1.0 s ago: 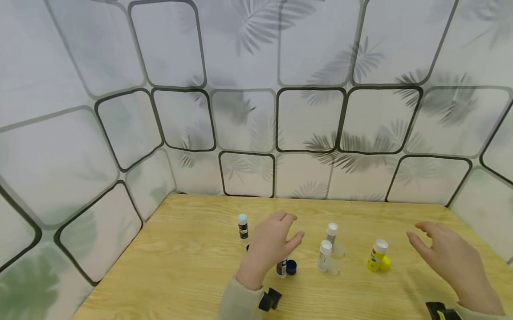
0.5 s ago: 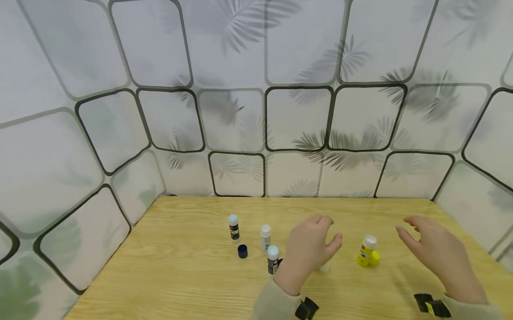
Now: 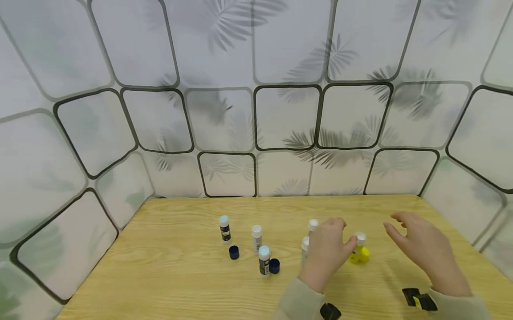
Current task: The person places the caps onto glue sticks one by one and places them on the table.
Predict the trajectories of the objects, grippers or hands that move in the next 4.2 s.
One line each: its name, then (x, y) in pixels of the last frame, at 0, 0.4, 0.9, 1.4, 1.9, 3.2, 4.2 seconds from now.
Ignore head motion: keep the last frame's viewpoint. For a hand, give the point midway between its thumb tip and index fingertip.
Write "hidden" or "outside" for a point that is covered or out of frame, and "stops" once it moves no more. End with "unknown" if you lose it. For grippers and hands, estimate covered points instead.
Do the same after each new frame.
yellow glue stick: (358, 248) (358, 248) (356, 246) (357, 246) (351, 236) (279, 223) (270, 223)
left hand: (351, 232) (355, 237) (357, 246) (357, 249) (351, 242) (278, 226) (272, 226)
right hand: (385, 221) (388, 220) (386, 221) (385, 222) (384, 224) (360, 217) (358, 244)

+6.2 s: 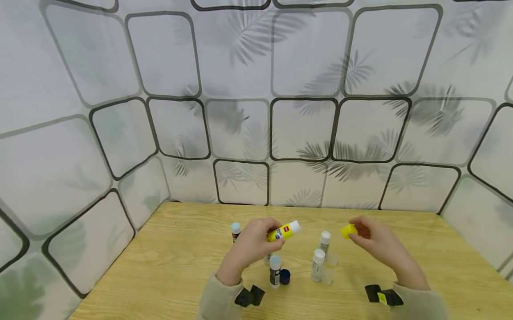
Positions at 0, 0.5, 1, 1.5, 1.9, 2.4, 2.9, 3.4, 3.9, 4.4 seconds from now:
yellow glue stick: (283, 232) (284, 231) (287, 225) (290, 228) (292, 231) (293, 233) (293, 233) (295, 234) (298, 235) (301, 234)
yellow cap: (349, 231) (334, 218) (319, 220) (315, 223) (316, 226) (313, 229) (315, 230) (317, 231) (319, 231) (319, 227)
left hand: (284, 236) (285, 234) (287, 227) (291, 230) (293, 232) (296, 233) (296, 233) (298, 235) (302, 236) (304, 236)
right hand: (347, 230) (335, 216) (322, 219) (317, 222) (318, 224) (315, 227) (316, 229) (319, 230) (321, 229) (322, 225)

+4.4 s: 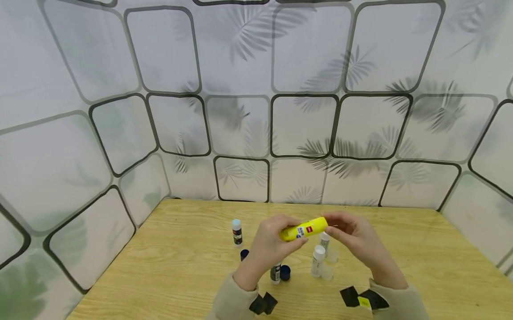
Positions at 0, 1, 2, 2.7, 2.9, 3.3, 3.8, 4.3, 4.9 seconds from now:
yellow glue stick: (301, 230) (308, 234) (306, 230) (347, 221) (350, 220) (357, 220) (361, 221) (367, 226) (370, 234)
yellow cap: (320, 224) (315, 222) (313, 219) (357, 208) (362, 207) (367, 206) (370, 209) (374, 213) (375, 221)
left hand: (305, 233) (310, 238) (308, 233) (306, 235) (307, 236) (311, 244) unknown
right hand: (323, 222) (316, 220) (309, 222) (352, 209) (357, 208) (362, 208) (366, 209) (371, 212) (372, 220)

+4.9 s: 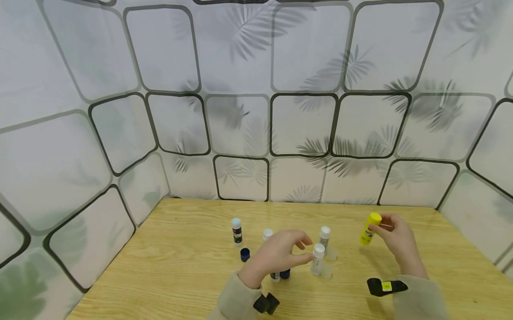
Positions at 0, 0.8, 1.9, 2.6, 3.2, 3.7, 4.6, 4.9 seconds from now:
yellow cap: (374, 220) (367, 225) stops
right hand: (371, 219) (364, 224) (365, 226) (365, 227) (365, 227) (370, 220) (367, 208) (359, 213)

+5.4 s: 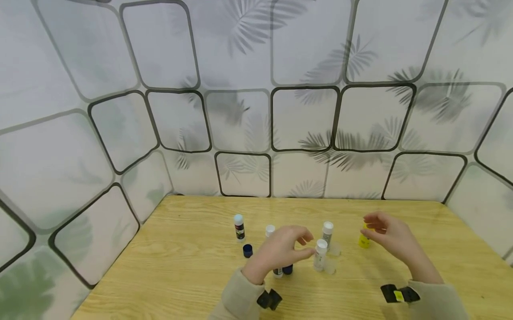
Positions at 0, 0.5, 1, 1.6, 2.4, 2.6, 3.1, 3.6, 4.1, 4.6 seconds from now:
white glue stick: (327, 234) (327, 234) (327, 234) (327, 234) (327, 234) (327, 234) (330, 233) (327, 231) (323, 224) (317, 211)
left hand: (315, 246) (314, 240) (325, 225) (334, 219) (331, 223) (331, 227) (330, 233) (326, 232) (322, 221) (315, 209)
right hand: (360, 224) (357, 225) (356, 225) (353, 226) stops

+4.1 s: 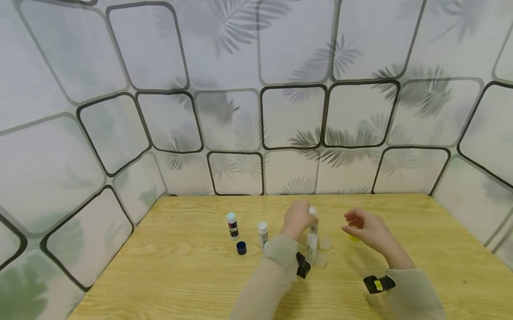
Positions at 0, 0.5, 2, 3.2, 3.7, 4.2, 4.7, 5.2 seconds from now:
white glue stick: (313, 220) (307, 207) (272, 217) (270, 216) stops
left hand: (312, 217) (305, 205) (272, 214) (266, 206) stops
right hand: (342, 221) (340, 223) (335, 225) stops

